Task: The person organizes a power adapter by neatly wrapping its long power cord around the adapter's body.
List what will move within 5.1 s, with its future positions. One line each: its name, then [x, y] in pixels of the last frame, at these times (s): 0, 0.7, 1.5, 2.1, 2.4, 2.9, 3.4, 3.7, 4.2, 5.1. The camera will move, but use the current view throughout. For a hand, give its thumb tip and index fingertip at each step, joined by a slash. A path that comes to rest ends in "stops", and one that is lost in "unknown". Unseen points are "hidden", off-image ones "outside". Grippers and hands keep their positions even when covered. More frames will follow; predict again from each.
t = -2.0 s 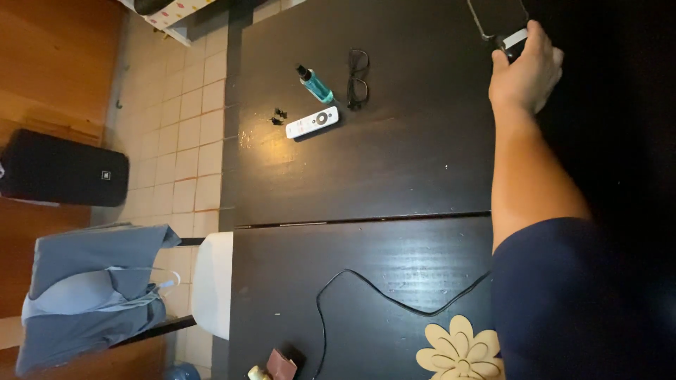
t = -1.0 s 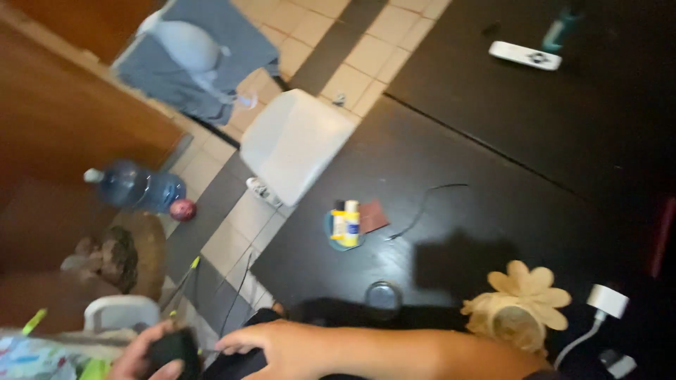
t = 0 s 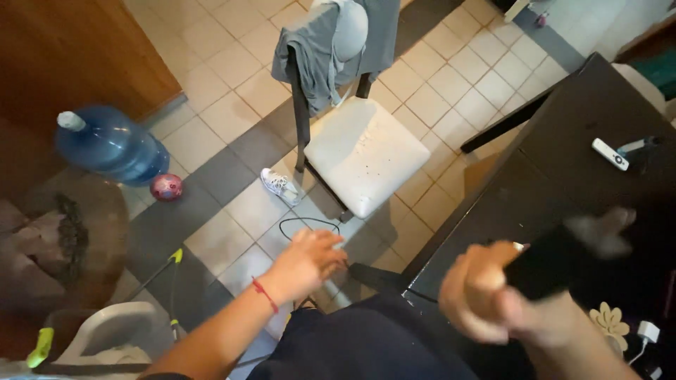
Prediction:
black power adapter with cord: [555, 262] [533, 243] [494, 282] [536, 312] [497, 302] [508, 323] [499, 324] [495, 315] [409, 336] [453, 371]
left hand: [339, 271]/[345, 264] [393, 307]/[392, 301] [378, 289]/[383, 287] [305, 265]/[315, 264] [411, 343]/[408, 334] [399, 335]/[425, 317] [403, 345]/[408, 363] [379, 308]/[408, 314] [399, 313]/[386, 333] [428, 365]/[432, 334]
right hand: [503, 298]/[513, 314] [508, 239]/[485, 289] [445, 283]/[410, 263] [490, 326]/[488, 368] [465, 305]/[418, 284] [468, 336]/outside [449, 318]/[430, 347] [451, 305]/[437, 335] [394, 356]/[421, 297] outside

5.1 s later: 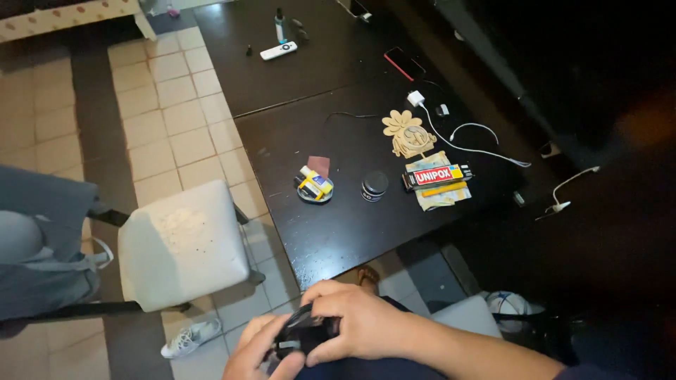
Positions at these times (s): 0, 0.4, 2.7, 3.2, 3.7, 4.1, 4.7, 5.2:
black power adapter with cord: [304, 334] [361, 276] [352, 45] [363, 86] [357, 120] [355, 118] [355, 118] [355, 112]
left hand: [298, 350]/[293, 318] [360, 287]/[361, 256] unknown
right hand: [309, 363]/[317, 333] [365, 297]/[356, 253] [354, 51]/[351, 39] [371, 77]/[342, 93] [366, 120]/[350, 126] [366, 129]/[342, 124] [365, 130]/[353, 126] [365, 121]/[348, 115]

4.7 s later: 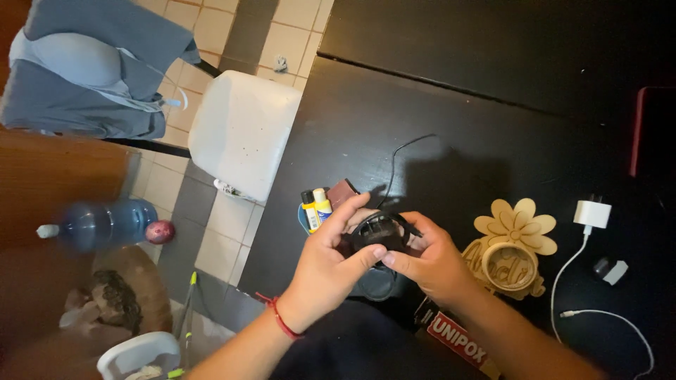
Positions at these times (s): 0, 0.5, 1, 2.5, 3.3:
black power adapter with cord: [378, 235] [391, 226] [384, 250] [382, 280] [457, 155]
left hand: [382, 248]/[369, 198] [366, 227]/[377, 205] [357, 236]/[371, 222] [357, 264]/[371, 260] [326, 262]/[324, 222]
right hand: [384, 257]/[387, 227] [389, 252]/[391, 210] [388, 267]/[368, 254] [393, 293]/[369, 286] [469, 153]/[453, 158]

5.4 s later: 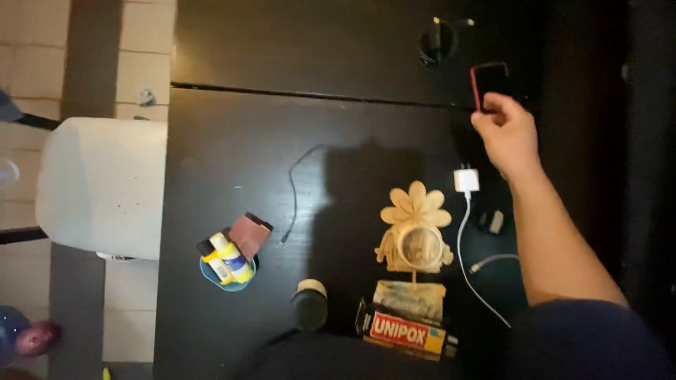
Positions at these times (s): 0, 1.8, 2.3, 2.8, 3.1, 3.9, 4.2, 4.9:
white power adapter with cord: [466, 179] hidden hidden hidden hidden outside outside outside

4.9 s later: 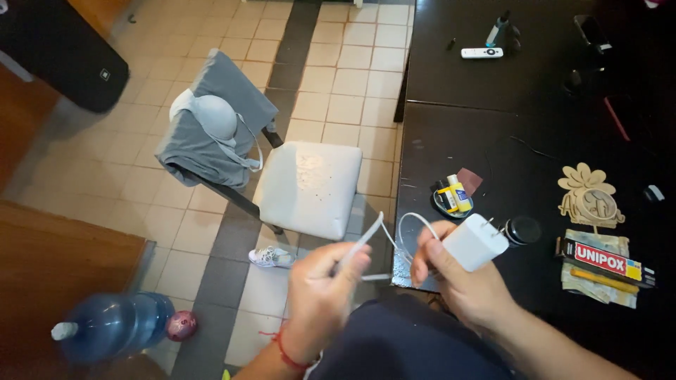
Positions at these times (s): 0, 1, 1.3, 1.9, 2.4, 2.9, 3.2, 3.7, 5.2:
white power adapter with cord: [474, 242] [493, 242] [494, 236] [481, 246] [459, 258] [455, 293] [449, 292] [440, 302] [440, 286]
left hand: [362, 258]/[369, 251] [287, 238]/[298, 239] [401, 278]/[400, 277] [403, 270]/[408, 260] [368, 260]/[371, 294] [359, 253]/[389, 280] [381, 279]/[397, 261] [382, 308]/[392, 309] [440, 299]/[431, 274]
right hand: [433, 239]/[416, 239] [439, 242]/[441, 268] [460, 228]/[449, 262] [438, 232]/[427, 270] [418, 249]/[414, 280] [409, 291]/[453, 229] [419, 306]/[437, 249] [417, 311]/[425, 264] [440, 302]/[438, 268]

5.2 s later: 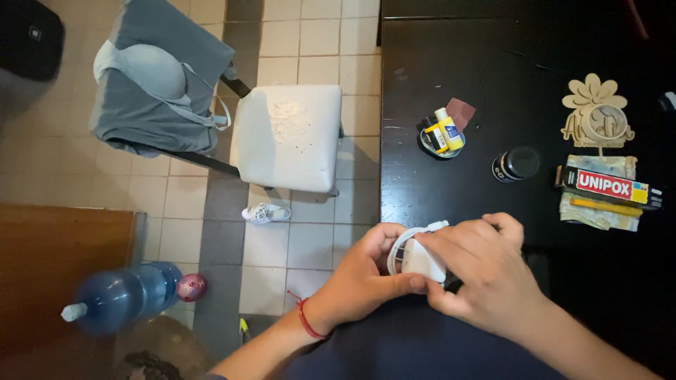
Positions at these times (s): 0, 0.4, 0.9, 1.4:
white power adapter with cord: [424, 261] [435, 271] [436, 249] [473, 221]
left hand: [422, 281]/[413, 246] [413, 271]/[420, 241] [418, 263]/[429, 211] [455, 212]/[462, 173]
right hand: [424, 276]/[420, 240] [440, 284]/[428, 258] [442, 269]/[460, 247] [483, 236]/[493, 217]

